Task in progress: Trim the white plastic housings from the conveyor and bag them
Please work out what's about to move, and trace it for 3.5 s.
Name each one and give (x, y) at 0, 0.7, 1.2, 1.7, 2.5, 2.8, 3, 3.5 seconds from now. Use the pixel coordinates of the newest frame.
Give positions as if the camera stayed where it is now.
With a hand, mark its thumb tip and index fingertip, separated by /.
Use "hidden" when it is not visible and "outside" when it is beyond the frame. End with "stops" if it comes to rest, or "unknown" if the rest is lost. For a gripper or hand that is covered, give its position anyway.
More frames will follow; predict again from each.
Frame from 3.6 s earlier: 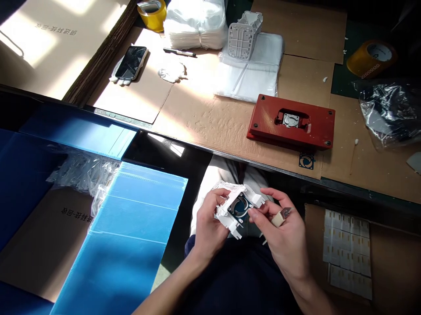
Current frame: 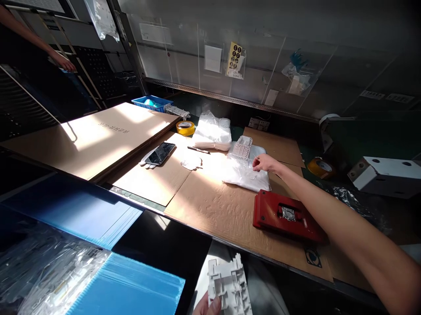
clear plastic bag: (247, 171) (253, 163) (262, 235) outside (288, 278) (280, 271) (282, 268) (271, 298)
slim utility knife: hidden (265, 134) (271, 287) outside outside outside outside outside
right hand: (249, 168)/(250, 167) (257, 140)/(260, 142) (245, 308)/(240, 309) outside outside outside outside outside

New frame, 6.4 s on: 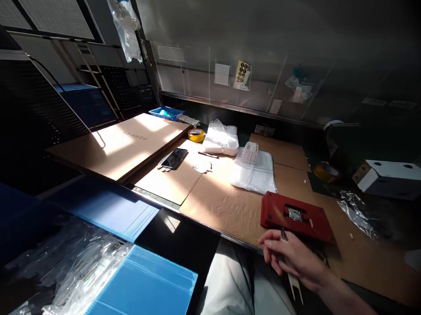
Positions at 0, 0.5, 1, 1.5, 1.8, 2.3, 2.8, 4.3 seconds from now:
white plastic housing: (250, 153) (249, 151) (242, 157) outside outside outside outside outside
slim utility knife: (290, 267) (256, 165) (273, 174) outside (320, 312) (320, 312) outside (316, 309)
right hand: (261, 235)/(260, 240) (252, 145)/(251, 149) (258, 158)/(255, 156) (295, 308)/outside (295, 306)/(287, 304) (301, 311)/outside (301, 314)/outside outside

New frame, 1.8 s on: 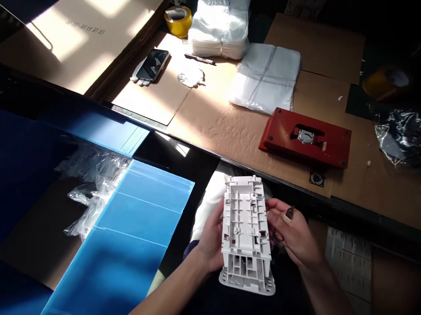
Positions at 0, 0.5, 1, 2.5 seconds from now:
white plastic housing: (246, 233) (249, 231) (247, 232) (253, 245)
left hand: (227, 198)/(261, 209) (230, 199)/(262, 211) (230, 200)/(259, 210) (241, 287)/(256, 215)
right hand: (264, 211)/(259, 208) (269, 214)/(259, 215) (268, 216)/(258, 216) (262, 220)/(259, 218)

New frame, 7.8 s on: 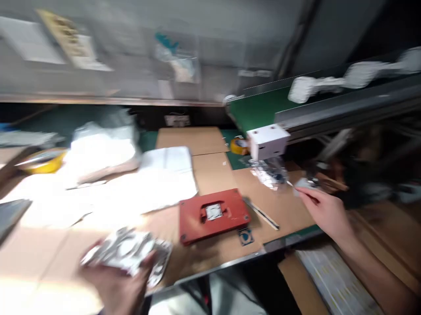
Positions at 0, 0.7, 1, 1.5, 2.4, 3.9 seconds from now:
white plastic housing: (128, 252) (127, 259) (124, 260) (126, 260) (131, 259) (130, 258)
cotton swab: (297, 190) (162, 247) (161, 246) (160, 246) (168, 250) (209, 223)
left hand: (162, 238)/(123, 234) (165, 257)/(105, 252) (166, 255)/(107, 252) (165, 256)/(106, 252) (166, 257)/(107, 252) (167, 253)/(107, 253)
right hand: (300, 195)/(293, 191) (185, 250)/(163, 243) (189, 249)/(162, 244) (187, 248)/(164, 242) (184, 247)/(180, 263) (217, 230)/(210, 225)

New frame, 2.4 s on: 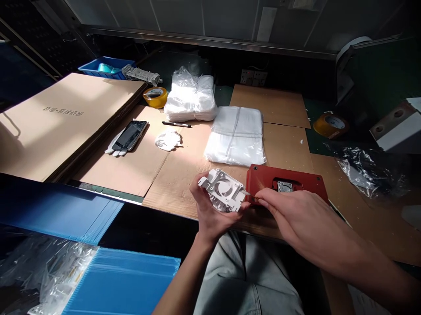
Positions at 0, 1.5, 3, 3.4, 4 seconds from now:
cotton swab: (254, 199) (300, 195) outside (261, 194) (251, 188)
left hand: (249, 204)/(209, 175) (249, 200)/(209, 177) (240, 195)/(201, 179) (248, 200)/(204, 183) (250, 201)/(205, 180)
right hand: (271, 204)/(268, 217) (313, 207)/(300, 198) outside (279, 203)/(267, 194) (273, 198)/(256, 192)

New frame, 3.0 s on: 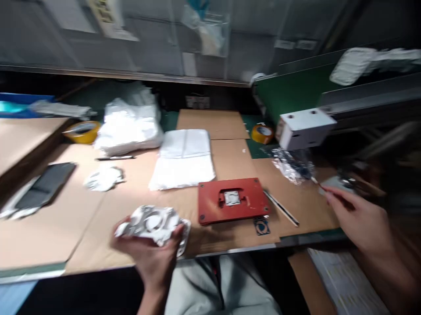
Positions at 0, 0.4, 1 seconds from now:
cotton swab: (321, 186) (191, 220) (181, 217)
right hand: (326, 195)/(323, 188) (207, 223)/(194, 218) (200, 221)/(185, 220)

